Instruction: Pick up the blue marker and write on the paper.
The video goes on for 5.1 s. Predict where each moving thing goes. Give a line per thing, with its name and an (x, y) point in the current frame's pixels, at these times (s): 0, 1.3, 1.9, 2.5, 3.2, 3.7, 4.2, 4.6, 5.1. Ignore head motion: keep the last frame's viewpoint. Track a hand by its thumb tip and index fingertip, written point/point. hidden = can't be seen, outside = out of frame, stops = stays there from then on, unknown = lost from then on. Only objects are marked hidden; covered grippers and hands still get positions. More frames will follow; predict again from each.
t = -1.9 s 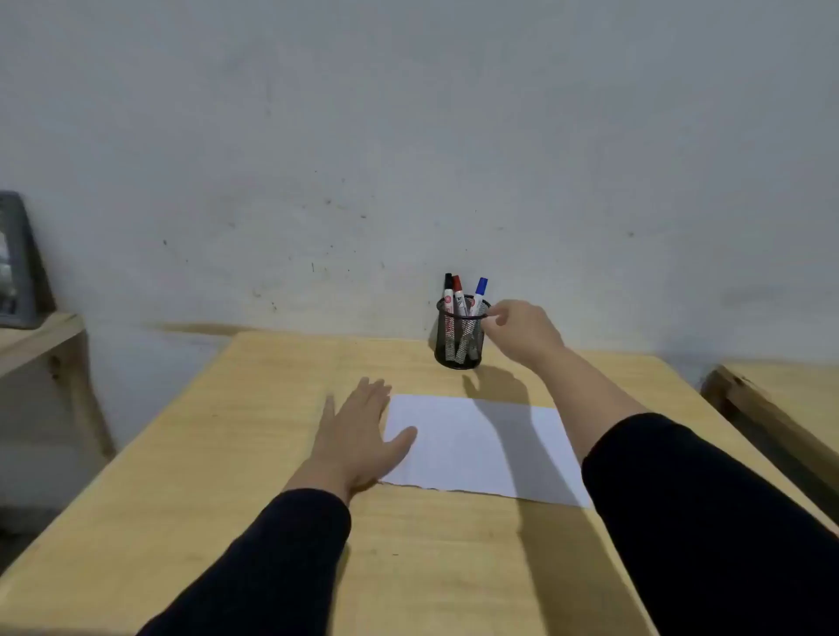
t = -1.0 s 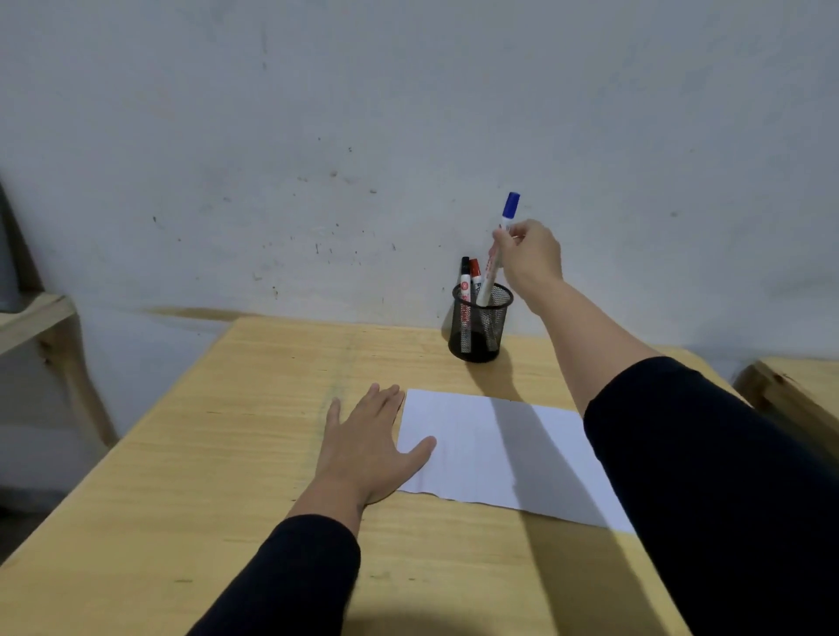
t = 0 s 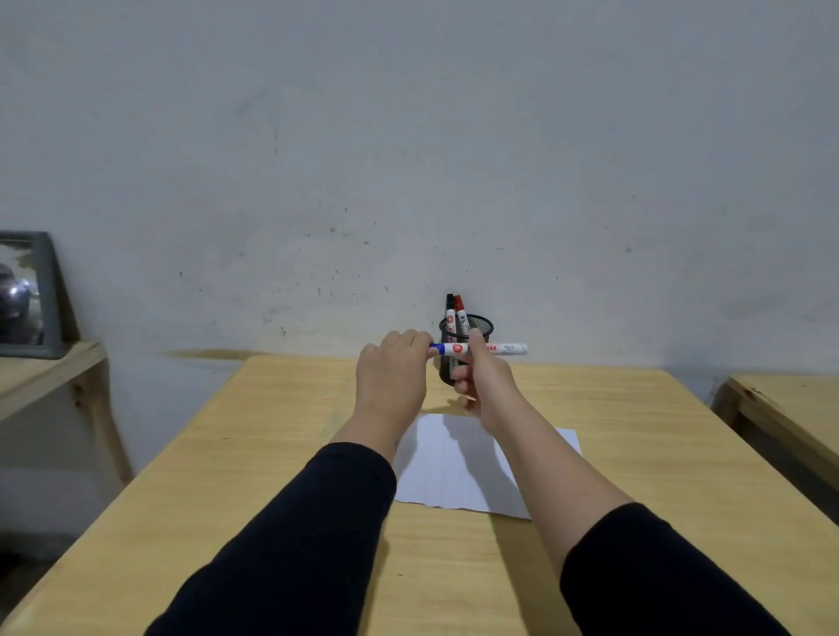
blue marker: (480, 349) (440, 377) (430, 377) (438, 375) (461, 339) (483, 315) (455, 335) (443, 345) (470, 309)
blue marker cap: (435, 348) (389, 414) (389, 414) (389, 414) (392, 363) (438, 344) (418, 357) (425, 346) (483, 280)
left hand: (426, 340)/(425, 342) (403, 423)/(371, 391) (404, 426)/(375, 394) (404, 424)/(375, 392) (397, 364)/(392, 355) (435, 348)/(440, 338) (417, 358)/(421, 353) (424, 371)/(411, 348) (417, 431)/(386, 394)
right hand: (471, 332)/(455, 359) (413, 371)/(409, 381) (414, 381)/(416, 402) (423, 376)/(417, 392) (454, 328)/(437, 353) (473, 307)/(454, 332) (457, 315)/(454, 353) (461, 345)/(454, 340) (478, 301)/(486, 300)

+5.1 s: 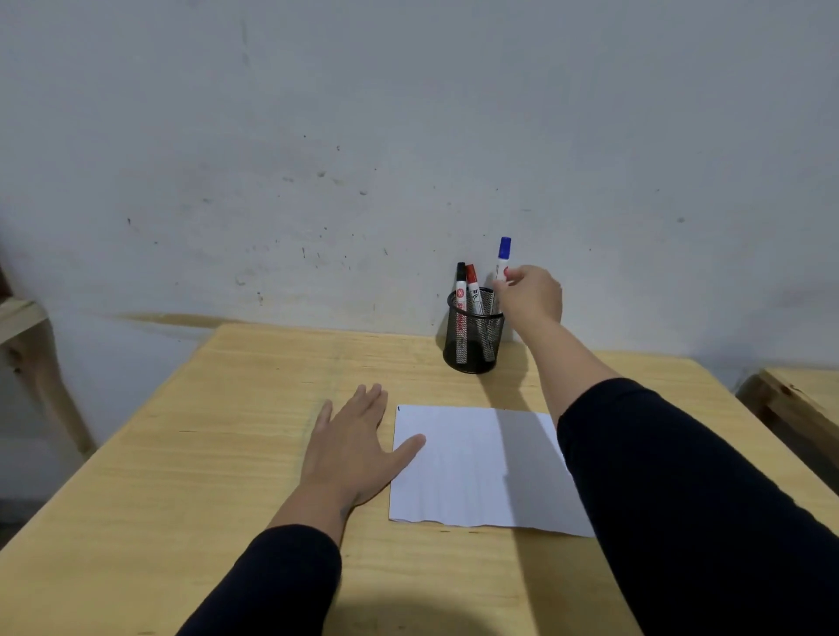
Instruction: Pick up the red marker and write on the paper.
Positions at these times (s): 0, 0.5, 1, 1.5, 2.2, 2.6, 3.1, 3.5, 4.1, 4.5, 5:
blue marker: (498, 288) (488, 315) (490, 327) stops
red marker: (480, 311) (480, 311) (472, 294) (505, 254) (503, 358) (520, 361) (493, 354) (457, 367) (445, 378) (442, 374) (461, 365)
blue marker cap: (505, 248) (503, 279) hidden hidden (497, 278) stops
red marker cap: (471, 273) (471, 273) (469, 269) (478, 213) (442, 340) (409, 375) (376, 410) stops
left hand: (419, 430)/(382, 381) (420, 428)/(382, 379) (421, 429)/(381, 378) (421, 421)/(378, 377) (446, 336)/(444, 336) (446, 351)/(445, 366) (375, 406)/(378, 392) (402, 414)/(375, 384) stops
right hand: (496, 273)/(504, 271) (493, 291)/(507, 270) (483, 280)/(479, 283) (487, 237)/(482, 229) (496, 335)/(493, 336) (486, 336)/(472, 364) (458, 343)/(455, 353) (418, 360)/(415, 361) (419, 373)/(420, 389) (413, 372)/(417, 392) (427, 348)/(424, 378)

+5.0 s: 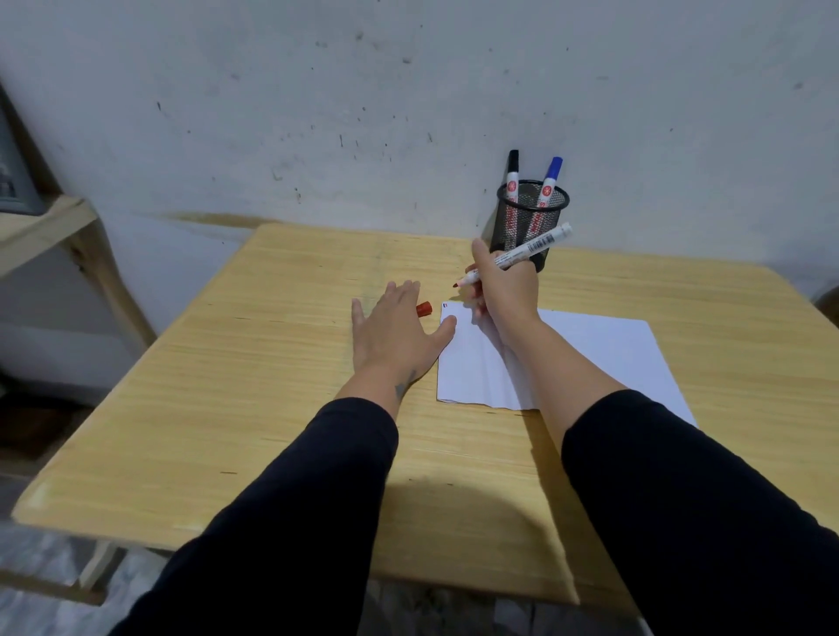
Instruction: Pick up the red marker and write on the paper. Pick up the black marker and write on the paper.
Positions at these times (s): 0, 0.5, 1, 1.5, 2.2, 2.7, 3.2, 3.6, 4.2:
red marker: (515, 254) (628, 183) outside (695, 211) (680, 52) (580, 168) (564, 197) stops
black marker: (511, 201) (511, 201) (511, 201) (511, 201) (511, 201) (511, 201) (515, 203) (514, 195) (554, 188)
red marker cap: (423, 309) (434, 257) (506, 226) (483, 241) (612, 67) (566, 165) stops
black marker cap: (513, 160) (513, 160) (513, 160) (513, 160) (513, 160) (513, 160) (516, 161) (516, 153) (529, 132)
left hand: (449, 311)/(414, 279) (430, 260)/(438, 252) (504, 233)/(516, 225) (481, 244)/(492, 239) (463, 320)/(421, 279) (463, 323)/(421, 276) (465, 322)/(421, 275) (465, 324)/(420, 277) (469, 258)/(459, 197)
right hand: (475, 242)/(471, 273) (527, 200)/(505, 234) (564, 187)/(545, 207) (546, 194)/(547, 259) (595, 109)/(600, 97) (551, 182)/(556, 191) (524, 181)/(521, 186) (523, 182)/(523, 192) (545, 169)/(536, 164)

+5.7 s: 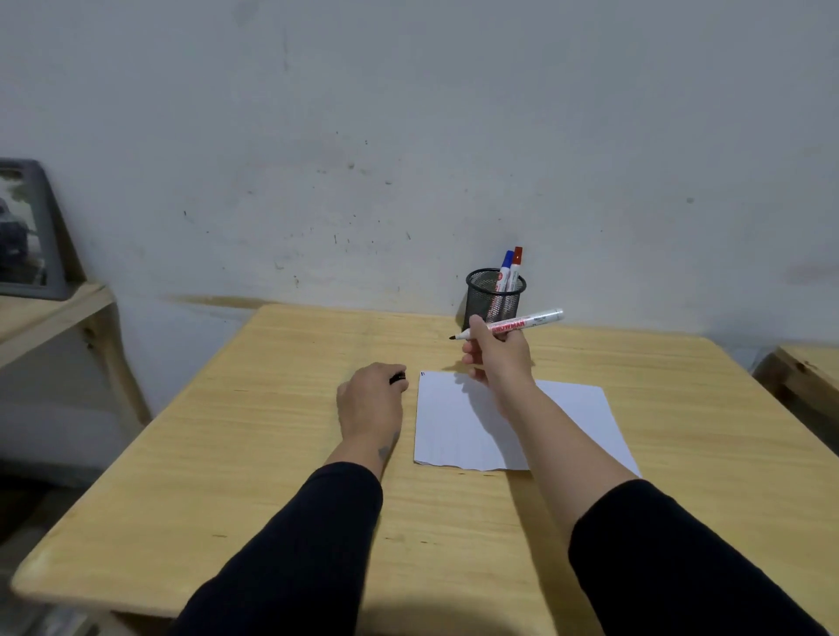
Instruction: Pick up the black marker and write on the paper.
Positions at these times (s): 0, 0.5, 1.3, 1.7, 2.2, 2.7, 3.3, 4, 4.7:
black marker: (509, 324) (476, 332) (465, 335) (473, 335) (491, 325) (541, 278) (526, 306) (519, 249) (482, 287)
black marker cap: (397, 378) (398, 377) (398, 377) (398, 377) (396, 369) (465, 306) (464, 323) (509, 207) (487, 253)
left hand: (393, 374)/(398, 362) (427, 379)/(386, 351) (429, 384)/(387, 351) (429, 384)/(386, 351) (395, 369)/(402, 367) (462, 310)/(471, 304) (465, 329)/(471, 322) (438, 375)/(404, 345) (436, 392)/(398, 353)
right hand: (475, 320)/(471, 332) (442, 324)/(436, 339) (440, 340)/(440, 363) (448, 341)/(441, 357) (474, 318)/(455, 336) (516, 272)/(497, 294) (519, 279)/(502, 337) (515, 236)/(513, 228) (485, 271)/(499, 280)

